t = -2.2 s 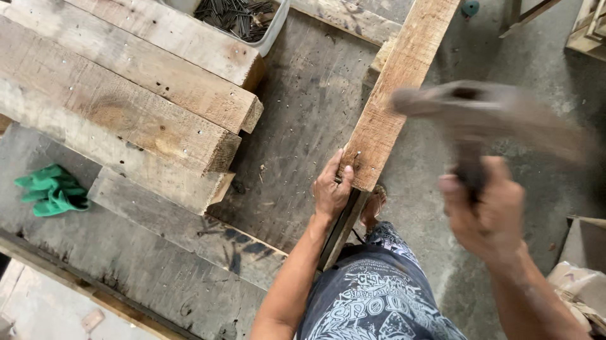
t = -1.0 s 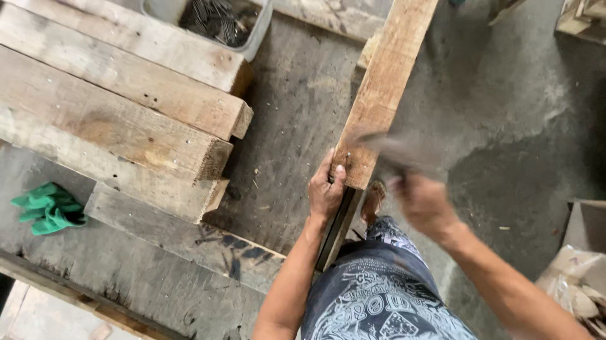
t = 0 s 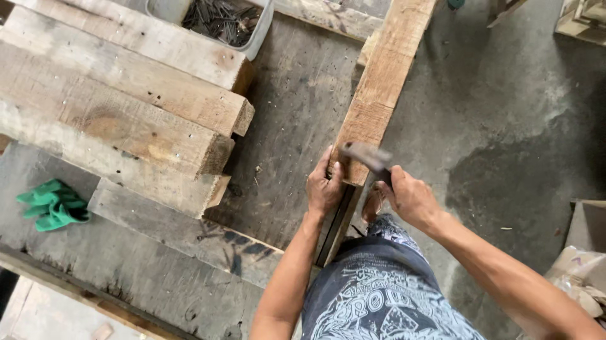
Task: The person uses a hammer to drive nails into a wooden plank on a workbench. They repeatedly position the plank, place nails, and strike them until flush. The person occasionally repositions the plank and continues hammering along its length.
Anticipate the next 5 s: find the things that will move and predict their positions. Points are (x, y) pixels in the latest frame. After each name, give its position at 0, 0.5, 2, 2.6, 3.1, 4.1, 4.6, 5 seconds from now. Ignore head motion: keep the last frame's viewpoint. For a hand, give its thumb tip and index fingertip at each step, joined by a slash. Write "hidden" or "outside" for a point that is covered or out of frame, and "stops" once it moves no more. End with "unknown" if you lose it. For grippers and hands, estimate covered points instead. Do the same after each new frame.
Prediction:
claw hammer: (377, 166) (378, 162) (495, 168) (479, 111) (481, 80) outside outside outside
reddish-brown wooden plank: (390, 61) (391, 62) (390, 44) stops
left hand: (338, 164)/(330, 146) (341, 164)/(333, 146) (362, 7)/(362, 11) outside outside outside outside outside
right hand: (379, 180)/(390, 174) (384, 179)/(396, 170) (486, 169)/(491, 168) (475, 115)/(479, 120) (478, 87)/(483, 98) outside outside outside

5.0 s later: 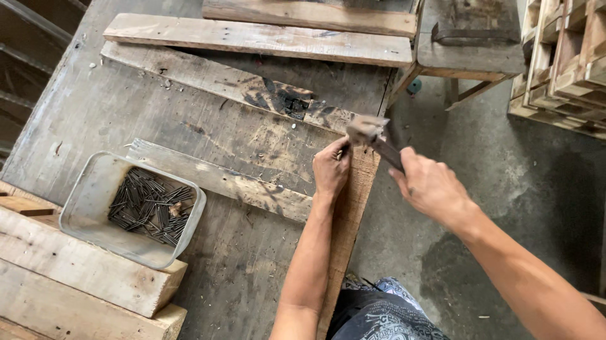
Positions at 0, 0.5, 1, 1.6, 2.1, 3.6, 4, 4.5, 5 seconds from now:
claw hammer: (384, 148) (422, 127) (422, 121) (396, 155) (390, 160) (548, 198) (520, 145) (398, 153) (415, 153)
reddish-brown wooden plank: (347, 227) (343, 230) (341, 238) (339, 240) (336, 233) stops
left hand: (350, 145)/(348, 136) (372, 187)/(337, 150) (372, 181)/(341, 147) (370, 184)/(340, 149) (370, 184)/(340, 149) (365, 185)/(337, 152) (365, 184)/(339, 152) (367, 185)/(339, 151) (368, 180)/(340, 147)
right hand: (394, 171)/(409, 164) (410, 153)/(425, 146) (413, 143)/(428, 140) (393, 169)/(410, 163) (387, 175)/(401, 170) (488, 199)/(473, 190) (480, 171)/(478, 172) (393, 177)/(405, 171) (409, 174)/(420, 174)

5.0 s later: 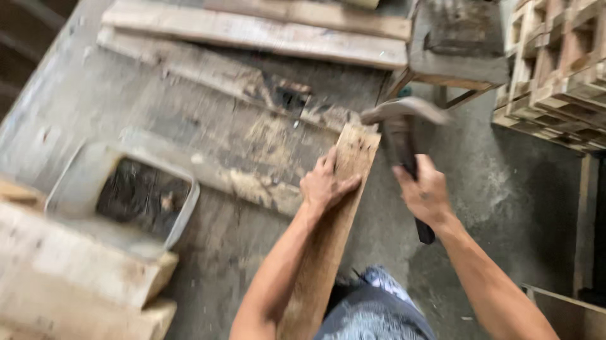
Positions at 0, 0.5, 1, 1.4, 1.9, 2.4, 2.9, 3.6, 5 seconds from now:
claw hammer: (405, 151) (389, 160) (399, 155) (402, 168) (424, 154) (524, 189) (557, 177) (397, 175) outside
reddish-brown wooden plank: (330, 227) (330, 227) (328, 228) (327, 232) (327, 231) (328, 230) (326, 234) (329, 235) (329, 273)
left hand: (360, 176)/(333, 144) (361, 175)/(333, 143) (359, 178)/(332, 145) (357, 183)/(330, 150) (358, 181)/(331, 147) (358, 183)/(331, 149) (357, 184)/(331, 150) (363, 183)/(335, 144) (332, 269)/(316, 249)
right hand: (399, 171)/(410, 171) (389, 177)/(405, 175) (395, 171)/(407, 170) (402, 176)/(416, 180) (404, 174)/(419, 170) (451, 176)/(457, 172) (438, 176)/(440, 178) (388, 183)/(405, 180) outside

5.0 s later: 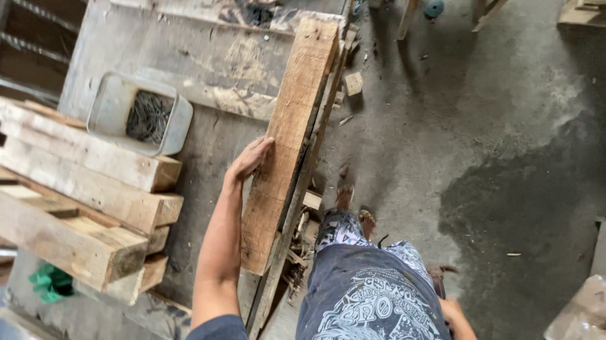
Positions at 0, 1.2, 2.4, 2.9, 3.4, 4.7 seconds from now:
claw hammer: (438, 283) (387, 290) (347, 256) (286, 220) (273, 211) (366, 224)
reddish-brown wooden plank: (287, 142) (244, 130) (248, 138) (243, 139) (245, 137) (249, 129)
left hand: (280, 130)/(278, 125) (247, 168)/(258, 149) (244, 162)/(246, 153) (244, 158)/(250, 149) (243, 158)/(243, 147) (271, 146)/(269, 140)
right hand: (419, 275)/(425, 294) (365, 287)/(381, 296) (337, 265)/(346, 269) (283, 236)/(293, 239) (260, 213)/(266, 221) (357, 236)/(361, 245)

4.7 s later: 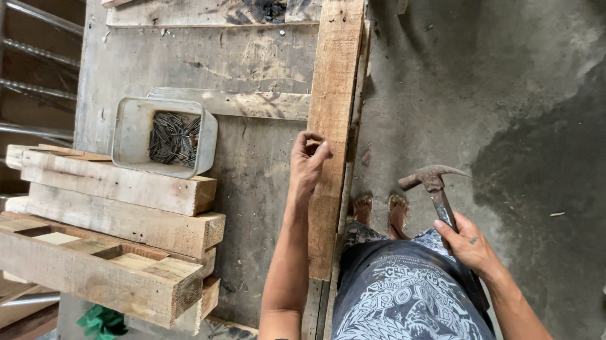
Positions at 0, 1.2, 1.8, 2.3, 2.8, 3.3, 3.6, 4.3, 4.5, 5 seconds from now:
claw hammer: (442, 208) (400, 131) (399, 127) (437, 97) (566, 104) (584, 117) (395, 135) (394, 136) (400, 135) (394, 137)
reddish-brown wooden plank: (329, 127) (329, 127) (329, 127) (340, 124) (343, 123) (343, 124) (339, 135) (334, 159) stops
steel nail: (317, 144) (342, 126) (347, 125) (352, 124) (352, 124) (352, 124) hidden hidden hidden hidden
left hand: (328, 142)/(323, 136) (341, 126)/(340, 120) (347, 124)/(345, 118) (338, 140)/(318, 128) (338, 139)/(319, 128) (343, 134)/(322, 123) (343, 133)/(322, 121) (306, 138)/(287, 130) (312, 143)/(301, 128) (293, 145)/(294, 137)
right hand: (436, 223)/(441, 232) (390, 159)/(406, 154) (399, 151)/(413, 149) (410, 135)/(422, 139) (488, 113)/(464, 124) (522, 123)/(501, 118) (402, 159)/(415, 151) (392, 152)/(405, 146) (387, 146)/(401, 148) (387, 154)/(401, 151)

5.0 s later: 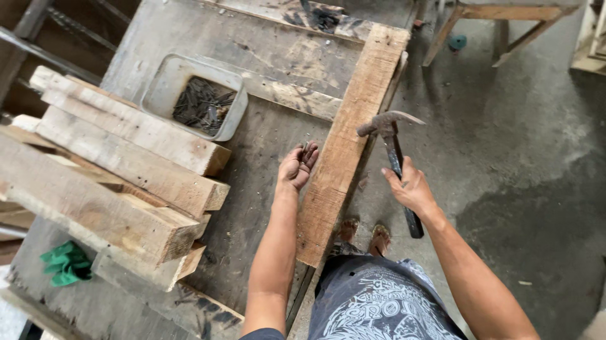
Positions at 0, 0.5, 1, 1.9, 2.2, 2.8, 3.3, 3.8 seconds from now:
claw hammer: (394, 156) (403, 145) (406, 145) (413, 100) (403, 118) (558, 23) (487, 29) (463, 76)
reddish-brown wooden plank: (348, 142) (348, 142) (348, 142) (348, 142) (348, 142) (359, 117) (363, 127) (386, 138)
steel nail: hidden hidden (287, 123) (356, 124) (367, 120) (375, 112) stops
left hand: (301, 139)/(304, 134) (230, 91)/(236, 87) (281, 115)/(269, 107) (358, 123)/(355, 120) (358, 129)/(362, 117) (388, 158)/(344, 129) (387, 160)/(347, 131) (396, 160)/(352, 131)
right hand: (384, 169)/(397, 171) (392, 160)/(405, 161) (395, 160)/(406, 164) (405, 126)/(423, 121) (411, 144)/(429, 134) (512, 51)/(516, 59) (473, 76)/(486, 64) (463, 101)/(469, 94)

